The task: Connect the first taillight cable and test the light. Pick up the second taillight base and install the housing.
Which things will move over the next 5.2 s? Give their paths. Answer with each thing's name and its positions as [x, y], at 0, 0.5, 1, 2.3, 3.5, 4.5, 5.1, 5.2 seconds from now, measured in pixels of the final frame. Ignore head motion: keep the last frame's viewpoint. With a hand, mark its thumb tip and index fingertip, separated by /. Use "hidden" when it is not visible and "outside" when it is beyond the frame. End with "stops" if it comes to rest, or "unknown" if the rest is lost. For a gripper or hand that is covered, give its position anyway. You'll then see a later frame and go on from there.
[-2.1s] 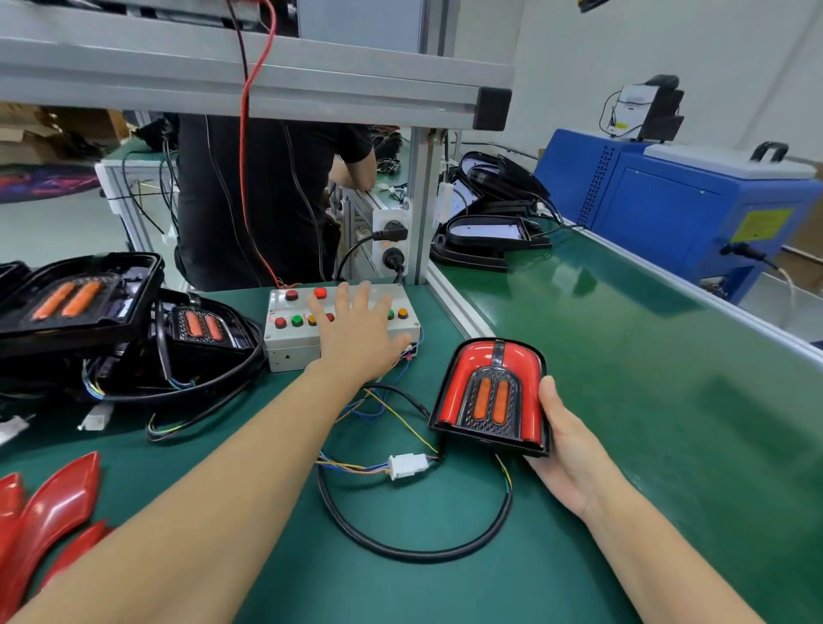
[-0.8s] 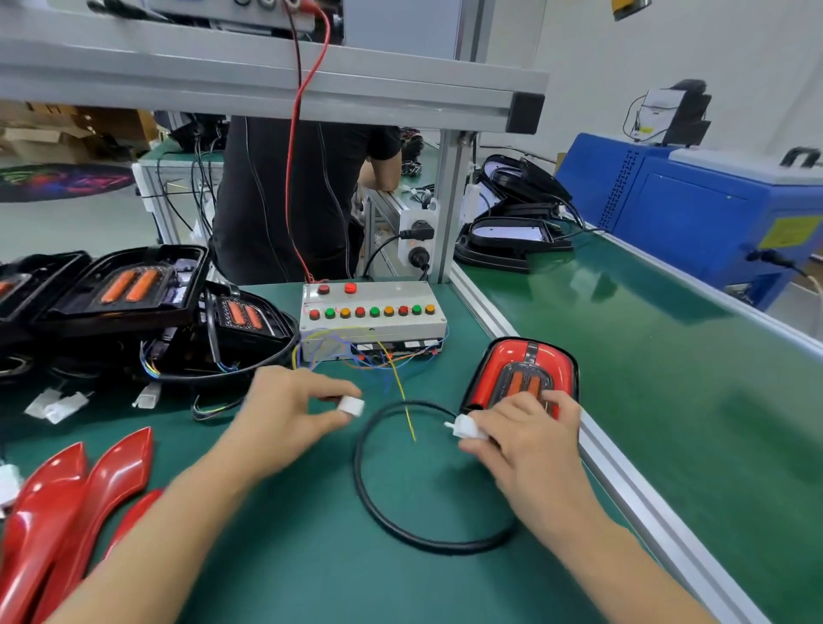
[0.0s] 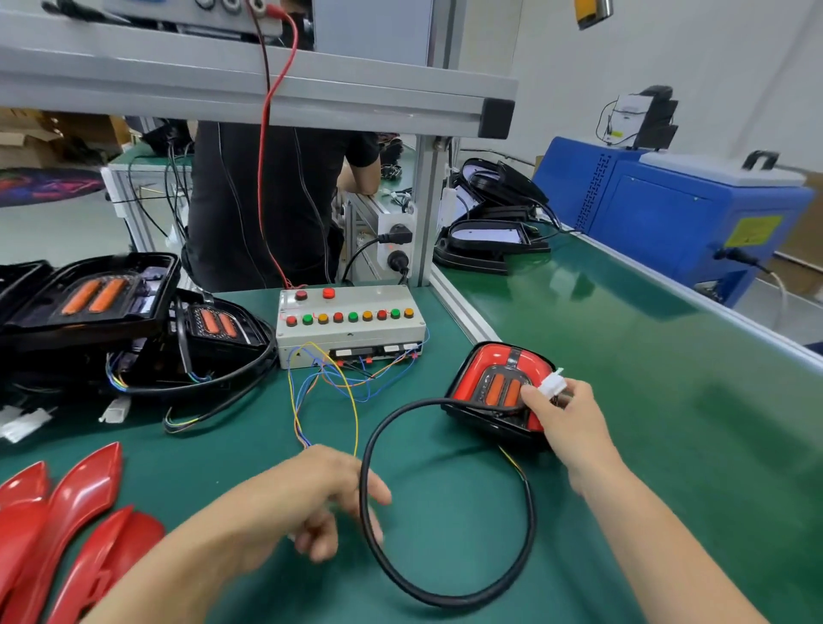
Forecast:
red and black taillight with cable: [502, 391] [498, 388] [488, 397] [641, 354] [617, 326] [586, 337] stops
left hand: [357, 500]/[382, 501] [368, 364]/[386, 368] [436, 343]/[448, 353] [577, 318]/[585, 317] [545, 360]/[536, 328] [409, 346]/[395, 301] [159, 325]/[145, 255] [94, 325]/[66, 244]
right hand: [522, 383]/[544, 382] [502, 397]/[514, 382] [499, 401]/[487, 390] [620, 362]/[624, 369] [612, 307]/[637, 349] [426, 323]/[468, 295] [204, 326]/[243, 298] [171, 306]/[210, 304]

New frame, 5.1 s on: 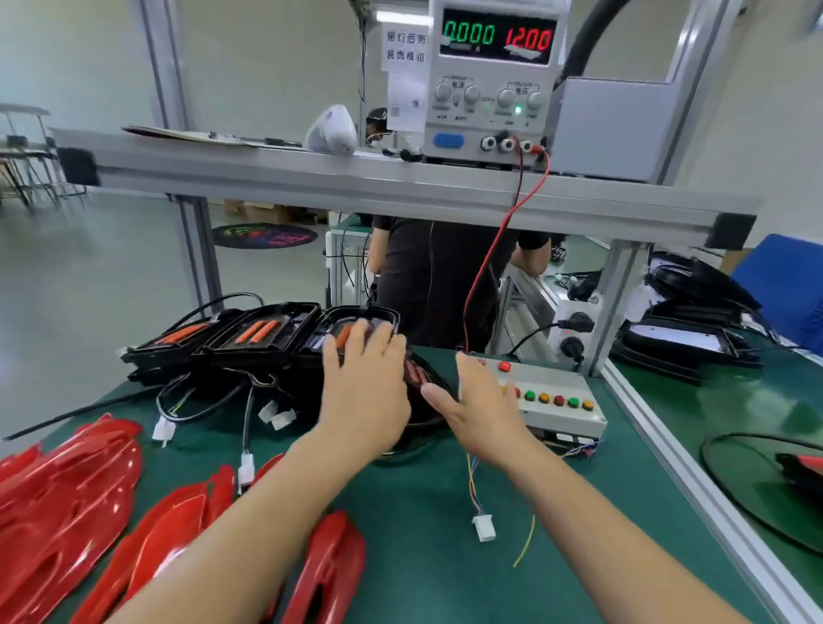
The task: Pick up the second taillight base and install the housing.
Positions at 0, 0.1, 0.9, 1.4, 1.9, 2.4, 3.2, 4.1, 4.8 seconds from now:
black taillight base with cable: [347, 335] [347, 335] [375, 314] [512, 398] [512, 559] [489, 577] [468, 566] [477, 572] [485, 587]
left hand: [397, 371]/[399, 316] [356, 361]/[354, 300] [265, 356]/[283, 321] [403, 457]/[428, 418] [443, 444]/[473, 469] [488, 421]/[494, 424] [399, 356]/[391, 342] [400, 492]/[409, 448] outside/[480, 519]
right hand: [423, 378]/[448, 360] [405, 357]/[423, 360] [419, 326]/[417, 338] [566, 433]/[541, 429] [571, 550]/[545, 534] [549, 541]/[526, 545] [501, 538]/[490, 519] [514, 540]/[505, 528] [551, 497]/[564, 520]

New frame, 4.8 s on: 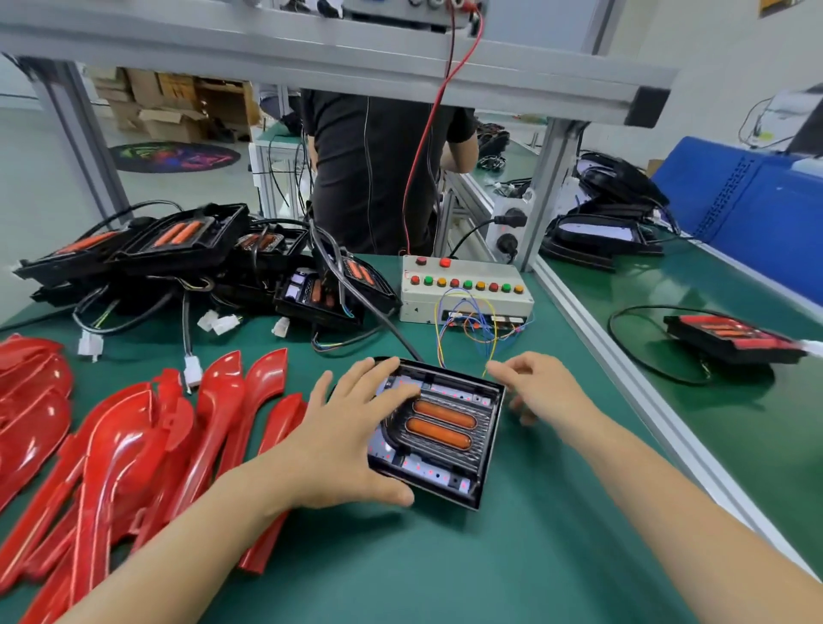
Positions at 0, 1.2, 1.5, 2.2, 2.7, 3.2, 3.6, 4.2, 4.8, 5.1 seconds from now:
black taillight base with cable: [431, 428] [422, 427] [424, 430] [426, 450] [419, 419] [406, 426] [410, 427] [407, 423] [422, 429] [430, 418]
curved red plastic cover: [212, 418] [212, 418] [212, 418] [212, 418] [212, 418] [212, 418] [218, 424] [321, 257] [422, 356] [432, 356]
left hand: [412, 494]/[424, 379] [385, 477]/[424, 398] [377, 479]/[421, 406] [363, 483]/[408, 429] [386, 469]/[413, 410] [265, 346]/[261, 326] [262, 334]/[273, 332] [313, 250]/[313, 234] [363, 393]/[346, 396] [381, 357]/[369, 372]
right hand: [486, 361]/[497, 378] [496, 330]/[497, 322] [502, 365]/[509, 320] [458, 410]/[421, 406] [461, 345]/[462, 364] [371, 354]/[363, 348] [355, 360]/[344, 353] [372, 316]/[352, 285] [468, 361]/[448, 353] [476, 366]/[456, 355]

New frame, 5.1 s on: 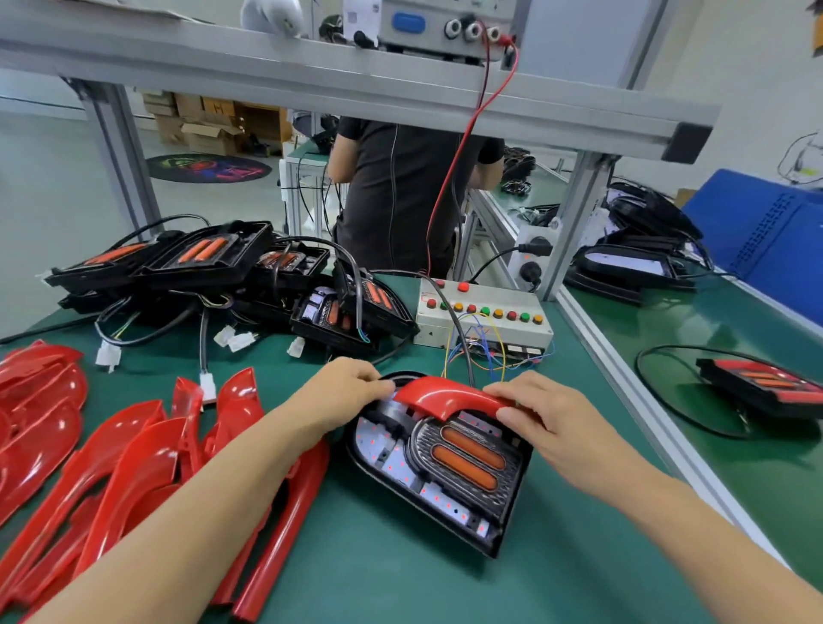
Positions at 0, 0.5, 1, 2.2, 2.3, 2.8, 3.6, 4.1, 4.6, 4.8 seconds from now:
black taillight base with cable: [444, 461] [455, 444] [453, 446] [426, 437] [419, 437] [421, 430] [386, 439] [388, 437] stops
curved red plastic cover: [450, 399] [473, 380] [473, 387] [436, 379] [430, 379] [432, 375] [386, 382] [394, 379] [397, 381] [380, 379]
curved red plastic cover: hidden hidden hidden hidden hidden outside outside [7, 466] [120, 282] [324, 330]
left hand: [395, 387]/[382, 403] [442, 327]/[432, 369] [445, 340]/[445, 361] [406, 348]/[407, 359] [401, 350]/[404, 362] [404, 363]/[410, 352] [84, 401]/[81, 371] [38, 396]/[69, 381] [132, 217]/[142, 199] [295, 281]/[300, 263]
right hand: [495, 406]/[474, 392] [490, 420]/[485, 398] [480, 425]/[484, 399] [457, 413]/[445, 411] [454, 430]/[441, 413] [463, 426]/[445, 407] [435, 417]/[424, 415] [434, 417]/[422, 413] [429, 413]/[421, 418] [433, 368]/[432, 353]

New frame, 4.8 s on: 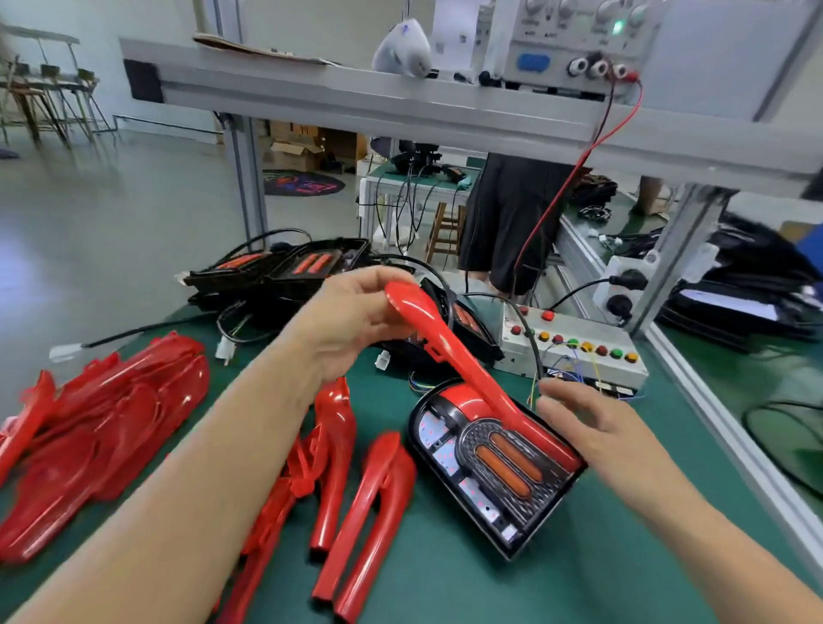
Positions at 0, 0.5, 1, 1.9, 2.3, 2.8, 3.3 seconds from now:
black taillight base with cable: [496, 463] [496, 463] [507, 464] [544, 449] [551, 439] [565, 440] [570, 429]
curved red plastic cover: [473, 404] [473, 404] [500, 407] [553, 413] [561, 398] [574, 396] [579, 384]
curved red plastic cover: [453, 354] [498, 386] [522, 410] [500, 448] [512, 442] [520, 441] [518, 434]
left hand: [407, 301]/[416, 285] [417, 389]/[419, 377] [449, 398]/[457, 398] [502, 417]/[506, 376] [496, 396]/[494, 353] [505, 398]/[507, 368] [504, 398]/[503, 368]
right hand: [533, 399]/[528, 383] [521, 433]/[501, 411] [553, 465]/[535, 426] [523, 537]/[530, 492] [585, 507]/[554, 494] [552, 514]/[528, 489] [549, 508]/[533, 474]

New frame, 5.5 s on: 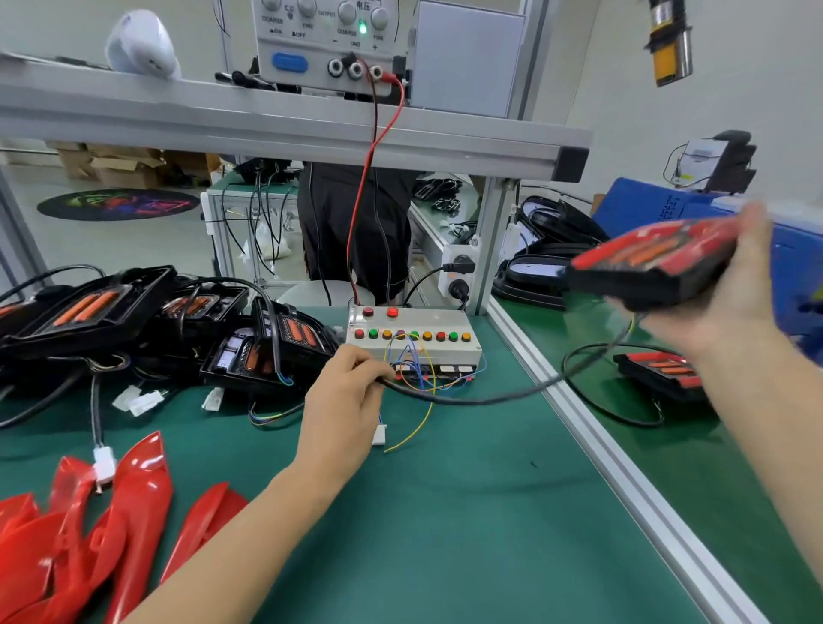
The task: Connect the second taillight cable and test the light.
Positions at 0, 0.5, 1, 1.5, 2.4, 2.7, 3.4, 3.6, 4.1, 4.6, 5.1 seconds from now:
black taillight base with cable: [653, 261] [610, 406] [604, 418] stops
curved red plastic cover: [701, 242] [640, 397] [637, 403] [633, 413] stops
curved red plastic cover: [617, 247] [580, 385] stops
white test connector with coloured wires: [378, 435] [378, 435] [378, 435] [378, 435] [381, 437] [399, 394] [414, 380] [416, 378] [412, 376] [406, 396] [410, 425]
left hand: [373, 381]/[391, 374] [409, 423]/[417, 453] [413, 465]/[405, 494] [415, 494]/[384, 522] [371, 415]/[394, 416] [396, 391]/[415, 387] [397, 385]/[410, 382] [402, 382]/[416, 384] [399, 372]/[413, 371] [398, 391]/[407, 400] [394, 413]/[405, 414]
right hand: [739, 194]/[654, 227] [642, 380]/[630, 395] [624, 355]/[627, 356] [496, 339]/[492, 338] [493, 374]/[476, 367] [449, 398]/[441, 409] [453, 382]/[443, 396] [451, 381]/[441, 368] [426, 392]/[422, 427] [427, 394]/[422, 427] [510, 376]/[516, 357]

